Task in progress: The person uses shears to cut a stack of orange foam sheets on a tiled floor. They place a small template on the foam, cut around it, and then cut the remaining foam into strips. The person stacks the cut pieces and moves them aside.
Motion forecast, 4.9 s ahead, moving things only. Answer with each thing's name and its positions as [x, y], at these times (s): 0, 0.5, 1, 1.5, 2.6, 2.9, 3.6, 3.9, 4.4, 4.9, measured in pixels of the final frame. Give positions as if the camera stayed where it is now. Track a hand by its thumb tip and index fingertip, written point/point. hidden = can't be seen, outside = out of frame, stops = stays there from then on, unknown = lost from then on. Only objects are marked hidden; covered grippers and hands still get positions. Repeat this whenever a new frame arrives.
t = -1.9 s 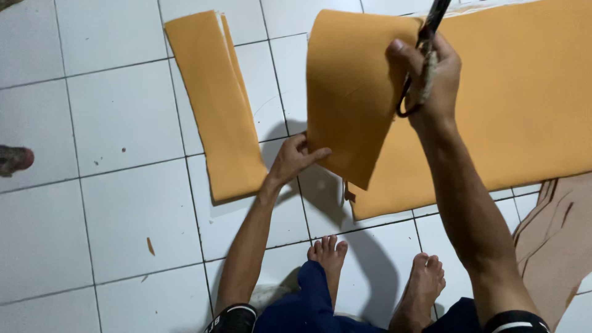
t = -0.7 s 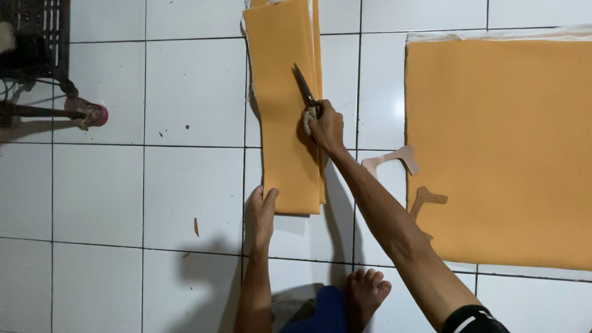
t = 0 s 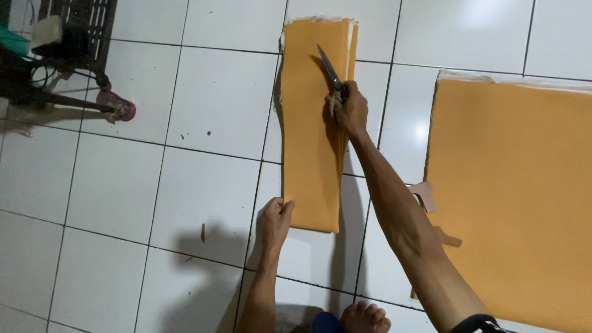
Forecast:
large metal shears: [337, 86] [349, 150] [345, 178] [352, 177] [496, 272] [492, 263] [464, 237] [443, 232] [423, 232] [412, 232]
brown C-shaped template: [444, 237] [444, 237] [444, 237] [444, 237] [404, 221] [408, 233] [384, 214] stops
brown C-shaped template: [421, 191] [421, 191] [421, 191] [421, 191] [481, 262] [474, 267] [447, 225] [445, 209] [433, 208] [419, 206]
folded orange foam strip: [312, 127] [316, 150] [320, 153] stops
left hand: [292, 203]/[287, 210] [298, 148]/[275, 136] [311, 97]/[298, 83] [313, 167]/[288, 144] [399, 234]/[402, 223] [414, 250]/[409, 237] [388, 227]/[379, 202] [388, 225]/[376, 204] [385, 222]/[376, 203] [379, 224]/[372, 208]
right hand: [333, 97]/[341, 87] [342, 161]/[353, 150] [342, 188]/[351, 174] [346, 189]/[353, 177] [471, 265]/[484, 265] [481, 271]/[497, 264] [465, 249]/[473, 233] [440, 242]/[452, 231] [421, 243]/[435, 230] [411, 243]/[423, 229]

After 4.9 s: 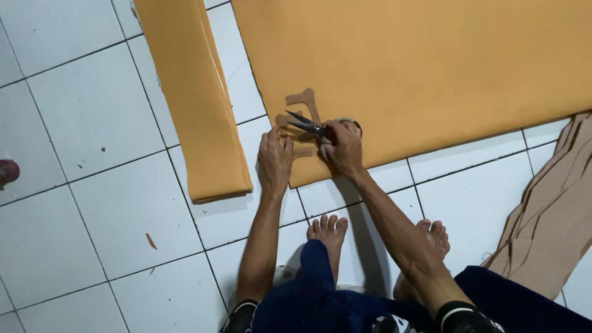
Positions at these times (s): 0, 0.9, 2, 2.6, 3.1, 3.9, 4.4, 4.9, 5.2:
large metal shears: [321, 131] [329, 124] [369, 199] [362, 187] [362, 188] [362, 178] [360, 176] [355, 156] [355, 157]
brown C-shaped template: [286, 130] [291, 130] [293, 144] stops
brown C-shaped template: [312, 105] [317, 100] [321, 121] stops
large orange foam sheet: [416, 67] [416, 67] [416, 67] [416, 67] [416, 67] [416, 67] [425, 86] [425, 81] [423, 79]
left hand: [289, 139]/[278, 129] [295, 138]/[281, 131] [334, 161]/[335, 154] [335, 165]/[336, 158] [335, 166]/[336, 160] [337, 168]/[338, 163] [290, 157]/[304, 150] [311, 164]/[312, 155] [303, 145]/[307, 139]
right hand: [325, 141]/[327, 123] [329, 135]/[335, 117] [367, 199]/[364, 214] [359, 184]/[356, 203] [358, 184]/[356, 203] [360, 175]/[358, 195] [360, 171]/[357, 192] [350, 149]/[353, 171] [350, 153]/[359, 176]

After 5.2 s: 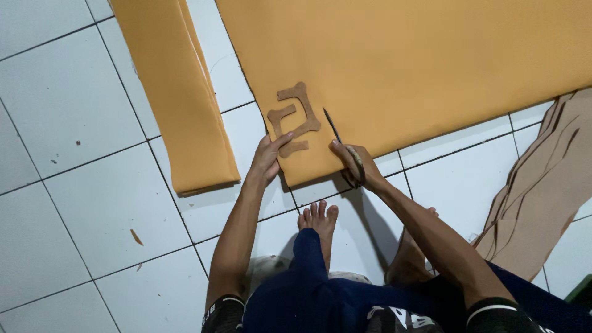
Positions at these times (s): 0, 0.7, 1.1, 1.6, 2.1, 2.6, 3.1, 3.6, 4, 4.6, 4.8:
large metal shears: [341, 145] [334, 128] [329, 120] [320, 98] [313, 84] [308, 76] [301, 60] [291, 39] [292, 38] [283, 25] [279, 13]
large orange foam sheet: [407, 65] [409, 59] [408, 56] [407, 52] [402, 50] [401, 47] [415, 35] stops
left hand: [289, 134]/[292, 129] [284, 125]/[287, 119] [274, 110]/[282, 109] [273, 105]/[277, 100] [269, 96]/[271, 87] [264, 89]/[265, 82] [260, 81]/[261, 72] [260, 76]/[260, 69] [259, 77]/[259, 69] [259, 82]/[259, 72] [260, 86]/[260, 75]
right hand: [336, 142]/[346, 165] [329, 125]/[332, 145] [320, 115]/[333, 138] [311, 92]/[320, 119] [307, 80]/[309, 105] [301, 71]/[309, 99] [290, 53]/[299, 81] [281, 31]/[293, 65] [287, 31]/[300, 60] [275, 18]/[290, 47] [273, 4]/[284, 34]

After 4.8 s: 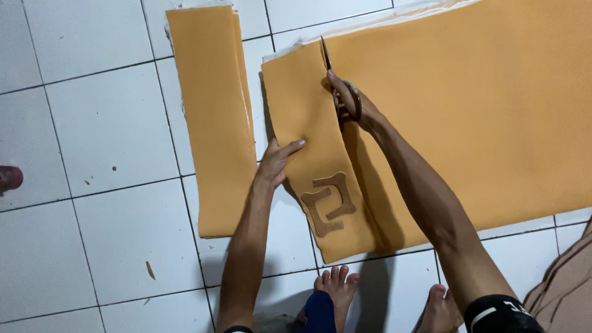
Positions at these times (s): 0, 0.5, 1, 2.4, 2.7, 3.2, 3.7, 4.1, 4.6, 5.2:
large metal shears: [334, 79] [341, 86] [430, 121] [259, 145] [273, 179] [326, 182] [395, 153] [465, 180] [399, 185] [381, 159]
brown C-shaped template: [314, 215] [314, 215] [314, 215] [314, 215] [314, 215] [303, 207] [308, 210] [381, 168] [348, 173] [338, 176]
brown C-shaped template: [345, 193] [345, 193] [345, 193] [345, 193] [345, 193] [330, 185] [418, 195] [465, 167] [375, 189] [370, 165]
folded orange foam strip: [316, 153] [313, 156] [342, 89] [216, 130] stops
left hand: [302, 142]/[302, 129] [299, 146]/[300, 130] [329, 145]/[330, 129] [206, 202]/[209, 208] [219, 201]/[187, 194] [303, 191]/[289, 178] [308, 187]/[301, 184] [368, 192]/[382, 178] [346, 181]/[331, 172] [339, 181]/[324, 179]
right hand: [331, 71]/[335, 97] [325, 84]/[332, 99] [379, 140]/[391, 112] [262, 153]/[261, 140] [279, 190]/[272, 174] [329, 190]/[334, 182] [404, 165]/[407, 152] [456, 180]/[463, 168] [394, 194]/[402, 184] [376, 166]/[387, 155]

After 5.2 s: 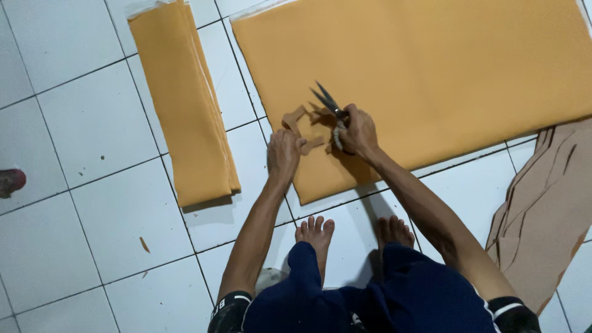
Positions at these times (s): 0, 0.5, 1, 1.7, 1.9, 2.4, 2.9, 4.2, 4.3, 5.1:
large metal shears: [339, 115] [347, 100] [315, 128] [342, 124] [340, 119] [310, 136] [312, 136] [317, 134] [325, 137] [349, 193]
brown C-shaped template: [295, 128] [279, 137] [275, 139] [273, 138] [269, 137] [269, 139] [271, 138] [268, 143] [266, 141] [268, 150]
brown C-shaped template: [327, 118] [343, 111] [311, 115] [303, 122] [303, 122] [298, 115] [298, 115] [289, 113] [293, 126] [293, 126]
left hand: [305, 140]/[292, 141] [294, 150]/[281, 153] [287, 143]/[276, 141] [287, 145]/[275, 143] [284, 142]/[272, 141] [283, 144]/[273, 141] [283, 144]/[273, 142] [278, 161]/[276, 165] [273, 160]/[275, 164] [316, 165]/[317, 159]
right hand: [337, 122]/[344, 110] [353, 118]/[360, 99] [314, 139]/[320, 128] [343, 135]/[348, 116] [339, 129]/[345, 110] [313, 145]/[313, 129] [313, 146]/[314, 130] [317, 145]/[321, 128] [321, 149]/[328, 136] [345, 190]/[344, 205]

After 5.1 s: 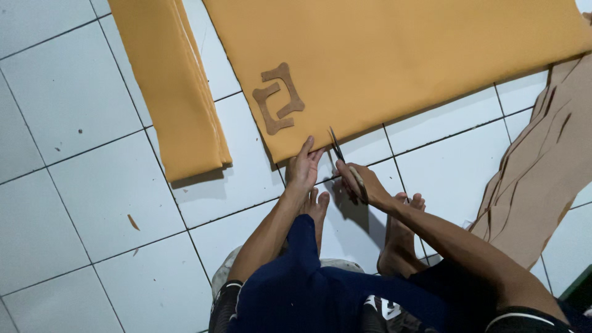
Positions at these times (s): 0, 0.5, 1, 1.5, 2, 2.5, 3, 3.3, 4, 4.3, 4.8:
large metal shears: [344, 165] [338, 162] [338, 163] [333, 151] [332, 146] [326, 136] [317, 116] [318, 117] [306, 93] [300, 86] [290, 67]
large orange foam sheet: [393, 51] [393, 51] [380, 60] [375, 57] [365, 49] [356, 38] [350, 28] [352, 23] [347, 13] [342, 11] [334, 0]
left hand: [310, 137]/[310, 132] [311, 140]/[312, 136] [312, 141]/[312, 137] [314, 144]/[313, 141] [286, 145]/[284, 136] [278, 134]/[283, 128] [280, 132]/[281, 125] [271, 118]/[273, 113] [263, 101]/[270, 100] [264, 103]/[268, 101] [258, 93]/[263, 88]
right hand: [340, 161]/[338, 177] [331, 159]/[333, 177] [334, 160]/[338, 180] [325, 147]/[330, 168] [331, 136]/[331, 162] [320, 131]/[329, 157] [310, 109]/[315, 129] [313, 112]/[312, 132] [299, 86]/[306, 111] [291, 79]/[302, 106] [282, 62]/[295, 91]

